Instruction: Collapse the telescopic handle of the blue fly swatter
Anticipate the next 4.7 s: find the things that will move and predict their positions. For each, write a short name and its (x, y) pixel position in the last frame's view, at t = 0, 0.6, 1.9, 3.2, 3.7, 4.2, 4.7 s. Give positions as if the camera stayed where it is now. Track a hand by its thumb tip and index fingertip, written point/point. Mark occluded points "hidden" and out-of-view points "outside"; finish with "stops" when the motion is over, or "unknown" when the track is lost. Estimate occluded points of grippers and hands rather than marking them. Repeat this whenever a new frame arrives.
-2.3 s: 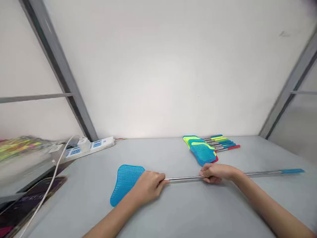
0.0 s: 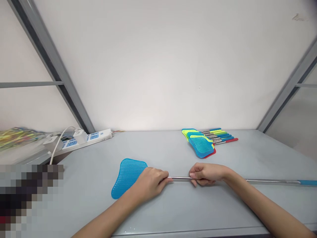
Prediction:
blue fly swatter with extended telescopic handle: (184, 178) (183, 173) (181, 170) (182, 169) (181, 165) (182, 159) (185, 163)
left hand: (171, 179)/(163, 185) (170, 173)/(170, 177) (166, 171)/(161, 178) (166, 169)/(163, 175) (154, 153)/(157, 150) (134, 142)/(133, 141) (138, 146)/(137, 147)
right hand: (190, 176)/(196, 187) (195, 176)/(196, 178) (194, 168)/(199, 178) (198, 171)/(200, 174) (198, 166)/(201, 170) (198, 161)/(203, 166) (198, 164)/(203, 169)

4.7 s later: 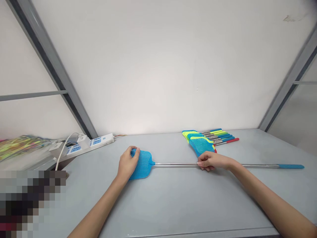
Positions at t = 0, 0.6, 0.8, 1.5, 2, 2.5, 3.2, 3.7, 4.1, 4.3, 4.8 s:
blue fly swatter with extended telescopic handle: (185, 165) (185, 164) (186, 165) (187, 165) (187, 166) (188, 166) (188, 166) (189, 167) stops
left hand: (139, 149)/(139, 150) (137, 149)/(136, 149) (137, 149)/(137, 149) (146, 151)/(138, 148) (151, 153)/(140, 151) (154, 156)/(143, 150) (153, 155)/(143, 151) (141, 152)/(144, 154) stops
right hand: (198, 164)/(204, 170) (197, 164)/(205, 171) (198, 164)/(206, 172) (198, 163)/(204, 173) (198, 164)/(204, 173) (195, 168)/(200, 172) (194, 167)/(198, 172) (193, 165)/(199, 174) (194, 166)/(202, 176) (195, 168)/(201, 178) (195, 168)/(198, 177)

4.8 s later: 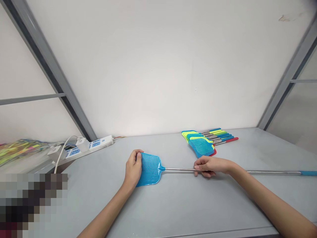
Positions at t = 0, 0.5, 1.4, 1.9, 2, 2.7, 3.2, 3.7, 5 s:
left hand: (140, 153)/(144, 153) (139, 152)/(142, 151) (141, 154)/(139, 154) (142, 154)/(141, 154) (143, 154)/(141, 154) (146, 153)/(144, 155) (145, 155)/(141, 155) (143, 155)/(140, 154) (146, 155)/(143, 153)
right hand: (196, 168)/(199, 177) (201, 173)/(203, 174) (197, 169)/(203, 177) (197, 171)/(204, 178) (198, 171)/(204, 178) (198, 169)/(204, 176) (197, 166)/(202, 175) (197, 165)/(201, 175) (197, 170)/(200, 175)

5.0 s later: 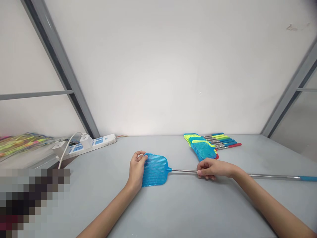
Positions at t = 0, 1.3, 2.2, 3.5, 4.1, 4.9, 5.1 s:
blue fly swatter with extended telescopic handle: (194, 172) (195, 173) (193, 175) (200, 180) (201, 180) (196, 173) (194, 172)
left hand: (148, 155)/(146, 153) (154, 155)/(156, 153) (159, 161)/(156, 157) (163, 163)/(161, 160) (164, 162)/(162, 159) (158, 157)/(155, 154) (156, 156)/(153, 153)
right hand: (199, 174)/(202, 179) (200, 174)/(202, 179) (195, 173)/(198, 183) (186, 175)/(196, 186) (187, 178)/(188, 185) (192, 172)/(194, 178) (194, 171)/(196, 177)

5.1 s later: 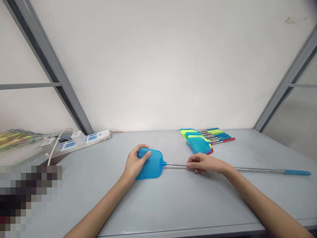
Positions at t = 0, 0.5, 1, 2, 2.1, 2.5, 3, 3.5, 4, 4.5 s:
left hand: (151, 152)/(149, 149) (144, 148)/(142, 146) (147, 152)/(145, 150) (151, 156)/(148, 153) (152, 157)/(148, 155) (152, 157)/(149, 154) (152, 153)/(148, 153) (151, 153)/(147, 153) (151, 153)/(145, 152) (150, 153)/(141, 152)
right hand: (189, 165)/(192, 171) (189, 162)/(193, 169) (191, 163)/(198, 170) (193, 164)/(202, 171) (194, 164)/(202, 171) (193, 164)/(202, 172) (194, 163)/(200, 172) stops

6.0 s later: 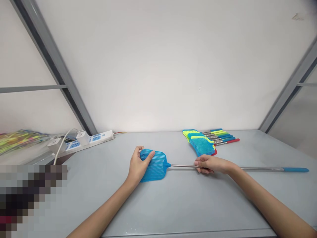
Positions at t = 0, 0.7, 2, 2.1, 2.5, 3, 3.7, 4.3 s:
left hand: (154, 152)/(146, 151) (153, 152)/(148, 150) (151, 155)/(157, 155) (151, 155)/(159, 156) (146, 147)/(159, 158) (148, 148)/(160, 157) (142, 143)/(159, 158) (145, 146)/(160, 161)

